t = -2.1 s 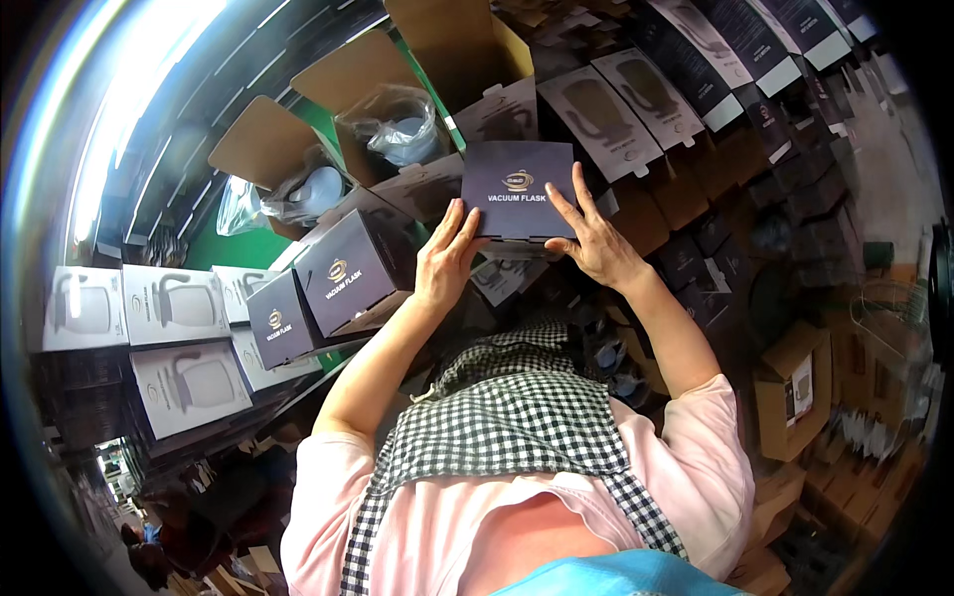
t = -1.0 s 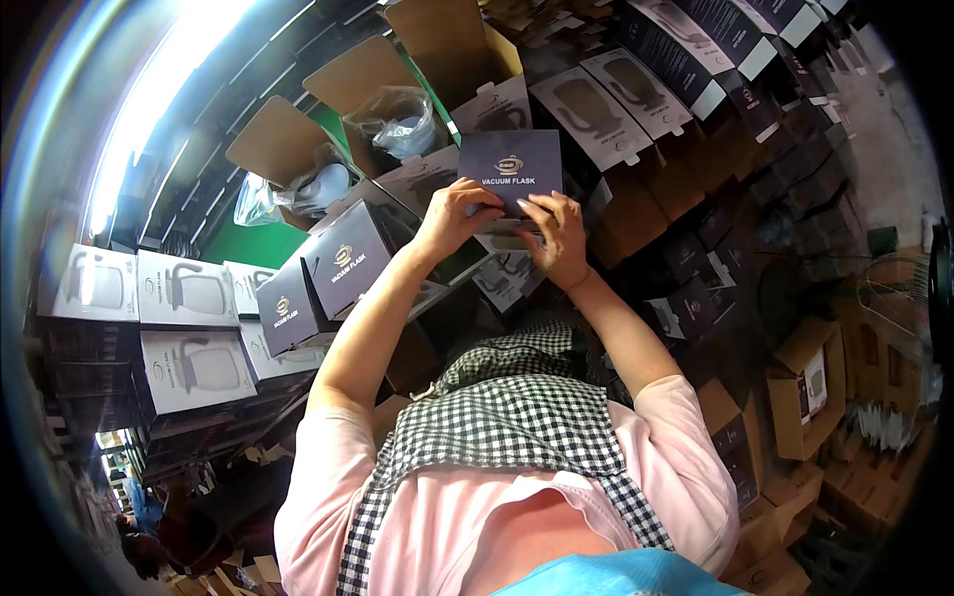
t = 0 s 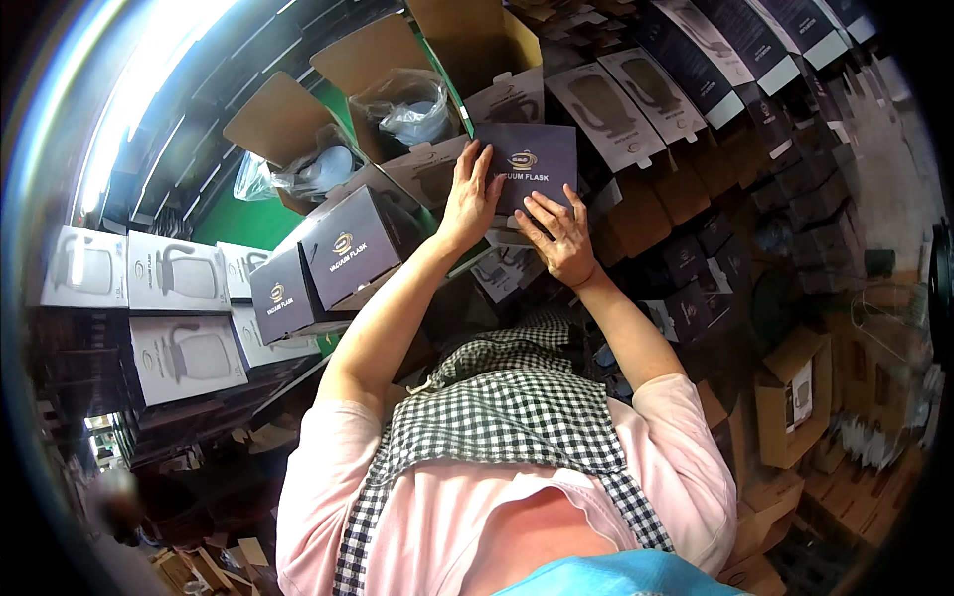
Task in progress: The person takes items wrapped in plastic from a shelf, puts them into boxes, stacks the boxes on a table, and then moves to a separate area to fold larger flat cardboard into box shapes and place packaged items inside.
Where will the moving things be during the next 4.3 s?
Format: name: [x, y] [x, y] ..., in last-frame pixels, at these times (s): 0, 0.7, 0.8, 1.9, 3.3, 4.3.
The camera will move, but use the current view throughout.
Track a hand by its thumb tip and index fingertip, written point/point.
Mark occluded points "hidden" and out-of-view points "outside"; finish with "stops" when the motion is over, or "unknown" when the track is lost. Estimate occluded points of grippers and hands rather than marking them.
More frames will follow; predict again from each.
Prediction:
dark purple vacuum flask box: [525, 174] [523, 171] [521, 171] [526, 128] stops
dark purple vacuum flask box: [313, 164] [313, 164] [313, 164] [305, 166] [303, 183] [292, 178]
left hand: [502, 180]/[489, 148] [500, 179]/[470, 150] [502, 180]/[470, 153] [317, 188]/[301, 195] [303, 219]/[292, 198] [298, 207]/[287, 192]
right hand: [534, 232]/[522, 213] [527, 224]/[539, 191] [527, 218]/[552, 181] [305, 177]/[309, 157] [324, 200]/[320, 170] [311, 214]/[310, 211]

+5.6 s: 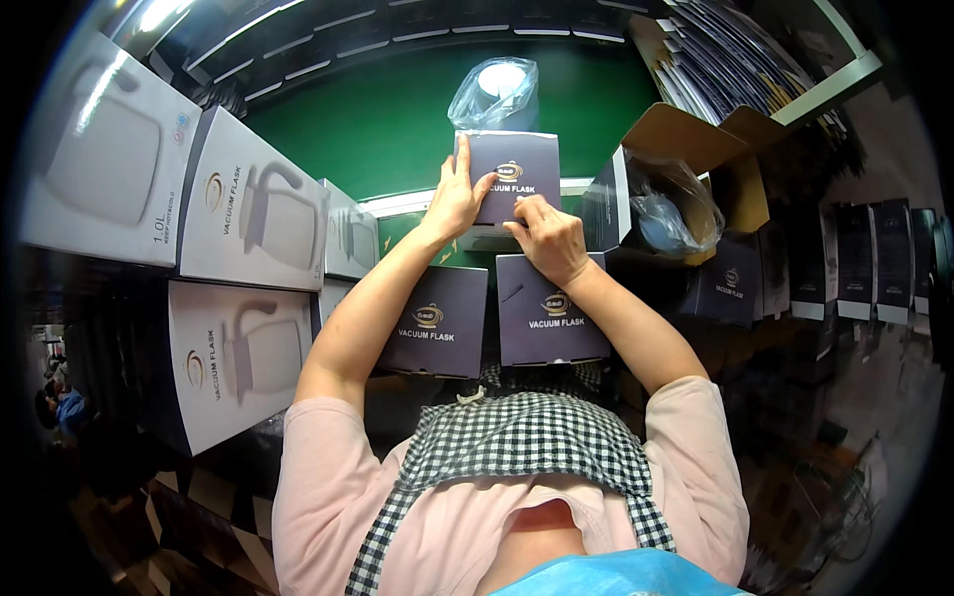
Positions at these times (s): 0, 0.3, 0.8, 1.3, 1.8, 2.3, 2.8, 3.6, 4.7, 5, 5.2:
dark purple vacuum flask box: [659, 206] [659, 206] [659, 206] [659, 206] [641, 200] [637, 186] [628, 217] [622, 219] [622, 213] stops
blue flask in clear plastic bag: [495, 97] [503, 91] [432, 102] [356, 164] stops
left hand: [493, 174]/[461, 136] [504, 119]/[464, 121] [402, 110]/[390, 118] [379, 132]/[354, 134] [580, 200]/[582, 187] [641, 227]/[611, 196] [592, 243]/[588, 182] [600, 256]/[588, 216] [586, 243]/[602, 225] [580, 235]/[596, 200] [582, 238]/[596, 199]
right hand: [511, 231]/[512, 214] [505, 232]/[512, 192] [510, 234]/[519, 195] [665, 247]/[699, 210] [641, 192]/[648, 185] [722, 133]/[717, 128] [633, 267]/[655, 209] [632, 267]/[655, 225] [609, 264]/[618, 250] [615, 260]/[625, 253] [611, 252]/[619, 249]

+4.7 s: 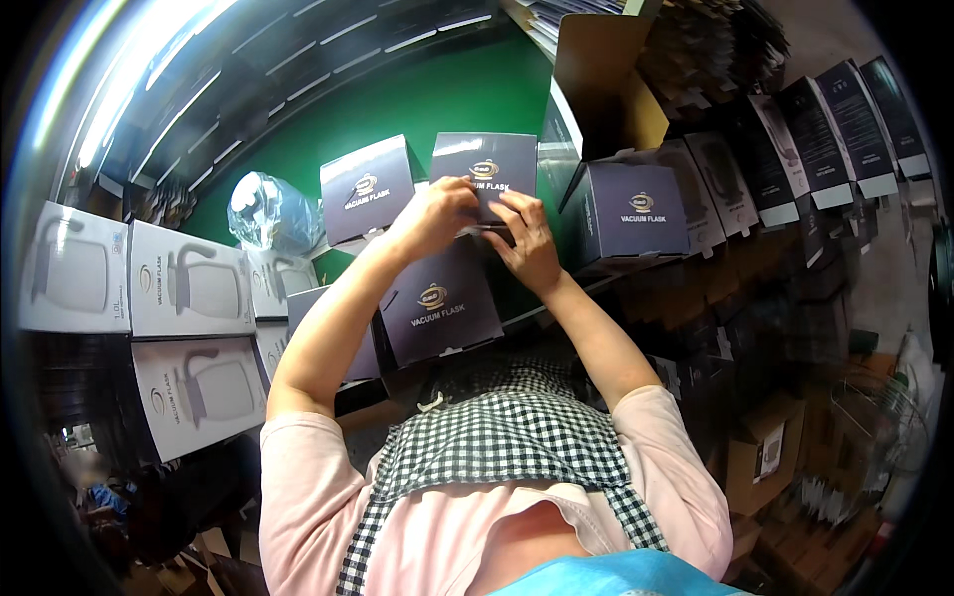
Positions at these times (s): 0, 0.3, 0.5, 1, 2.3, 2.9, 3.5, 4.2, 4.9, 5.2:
dark purple vacuum flask box: [484, 176] [491, 174] [489, 169] [475, 177] [514, 165] stops
dark purple vacuum flask box: [599, 119] [599, 119] [599, 119] [599, 119] [583, 116] [579, 97] [590, 112] [579, 115] [575, 119] [580, 113]
blue flask in clear plastic bag: [274, 215] [274, 215] [274, 215] [278, 208] [615, 89] [591, 91] hidden hidden hidden hidden
left hand: [468, 218]/[476, 195] [461, 213]/[466, 174] [464, 215]/[467, 173] [304, 195]/[292, 212] [593, 97]/[571, 90] [576, 119]/[567, 99] [591, 133]/[575, 111] [552, 151]/[552, 122] [547, 154]/[544, 130] [536, 152]/[534, 123]
right hand: [495, 231]/[494, 214] [500, 224]/[504, 214] [493, 218]/[499, 213] [521, 223]/[529, 207] [632, 139]/[638, 131] [595, 127]/[600, 114] [645, 103]/[631, 100] [607, 152]/[606, 118] [580, 165]/[601, 117] [584, 146]/[592, 112]

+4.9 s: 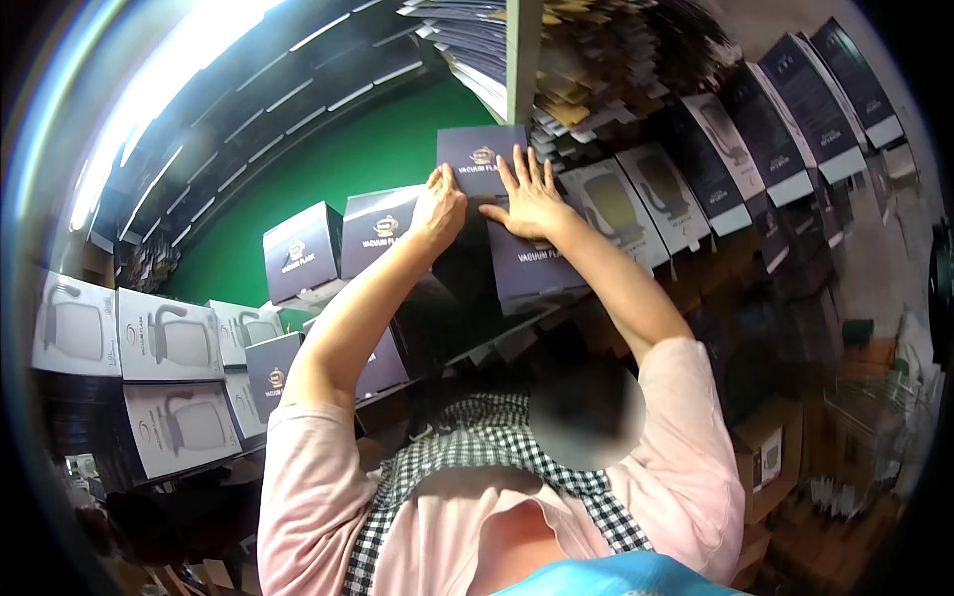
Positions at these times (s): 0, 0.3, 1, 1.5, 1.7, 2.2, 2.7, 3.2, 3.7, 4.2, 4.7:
dark purple vacuum flask box: [481, 164] [488, 157] [475, 165] [477, 162] [478, 162] [480, 162] [482, 160] [482, 162] [475, 162] [450, 160] [491, 179]
left hand: [456, 204]/[452, 181] [447, 203]/[442, 175] [477, 205]/[477, 221] [483, 192]/[481, 216] [483, 194]/[482, 213] [479, 197]/[484, 204] [469, 202]/[474, 173] [483, 207]/[474, 178] [474, 205]/[472, 182] [453, 152]/[434, 128] [458, 159]/[464, 158]
right hand: [484, 211]/[503, 157] [485, 192]/[497, 154] [483, 195]/[473, 176] [487, 188]/[479, 170] [489, 209]/[475, 174] [489, 206]/[478, 175] [492, 206]/[486, 179] [494, 207]/[497, 201] [492, 203]/[490, 199] [561, 200]/[584, 191] [602, 275]/[608, 280]

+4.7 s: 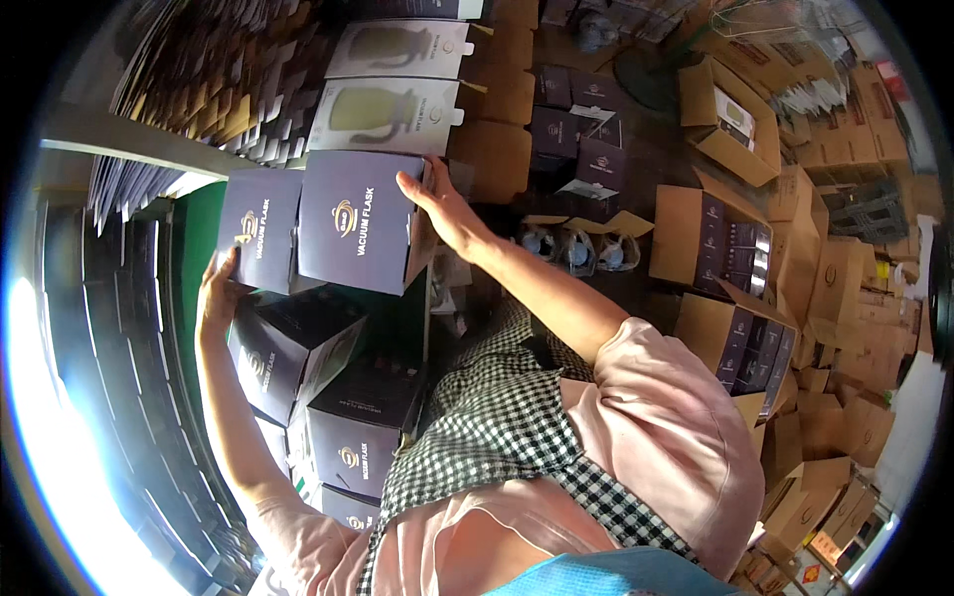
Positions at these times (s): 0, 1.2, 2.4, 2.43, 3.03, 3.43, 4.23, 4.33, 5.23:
dark purple vacuum flask box: [362, 221] [376, 192] [383, 197] [380, 199] [413, 210] stops
dark purple vacuum flask box: [286, 355] [217, 354] [196, 254] [191, 259] [244, 235] [244, 235] hidden hidden hidden
dark purple vacuum flask box: [261, 228] [276, 233] [271, 249] [268, 252] [282, 242] [282, 242] hidden hidden hidden
left hand: [231, 249]/[239, 237] [178, 345]/[191, 351] [173, 285]/[175, 292] [172, 285]/[172, 292] [576, 255]/[563, 242] [589, 215]/[567, 207] [581, 90]/[561, 67] [591, 90]/[572, 64] [564, 138]/[548, 146]
right hand: [404, 175]/[432, 159] [230, 347]/[244, 301] [435, 183]/[424, 183] [443, 201]/[436, 200] [621, 237]/[616, 240] [614, 229]/[611, 230] [600, 122]/[594, 135] [600, 114]/[592, 126] [613, 116]/[610, 120]

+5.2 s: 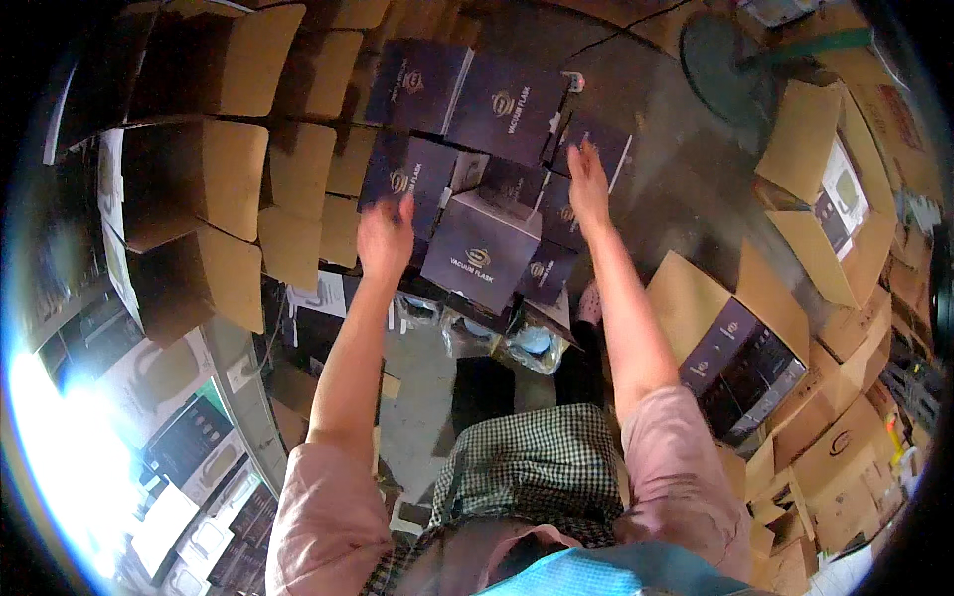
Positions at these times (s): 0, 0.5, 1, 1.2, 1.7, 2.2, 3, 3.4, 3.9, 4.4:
dark purple vacuum flask box: [481, 250] [544, 275] [590, 139] [599, 138] stops
dark purple vacuum flask box: [414, 182] [414, 182] [414, 182] [414, 182] [421, 190] [438, 201] [435, 194] stops
open box with wrapped flask: [535, 341] [535, 341] [535, 341] [535, 341] [535, 341] [535, 341] [531, 340] [531, 346] [561, 346] [541, 220]
left hand: [416, 204]/[395, 212] [515, 316]/[495, 290] [600, 224]/[588, 216] [473, 238]/[449, 233] [392, 208]/[381, 198] [417, 229]/[396, 214] [492, 368]/[482, 346] [516, 367]/[509, 345] [496, 326]/[488, 325] [499, 232]/[501, 216]
right hand: [567, 152]/[579, 147] [566, 295]/[584, 278] [625, 127]/[642, 120] [625, 157]/[633, 160] [475, 198]/[491, 193] [468, 220]/[479, 203] [565, 346]/[588, 340] [559, 359]/[568, 339] [610, 362]/[617, 350] [533, 269]/[544, 241]

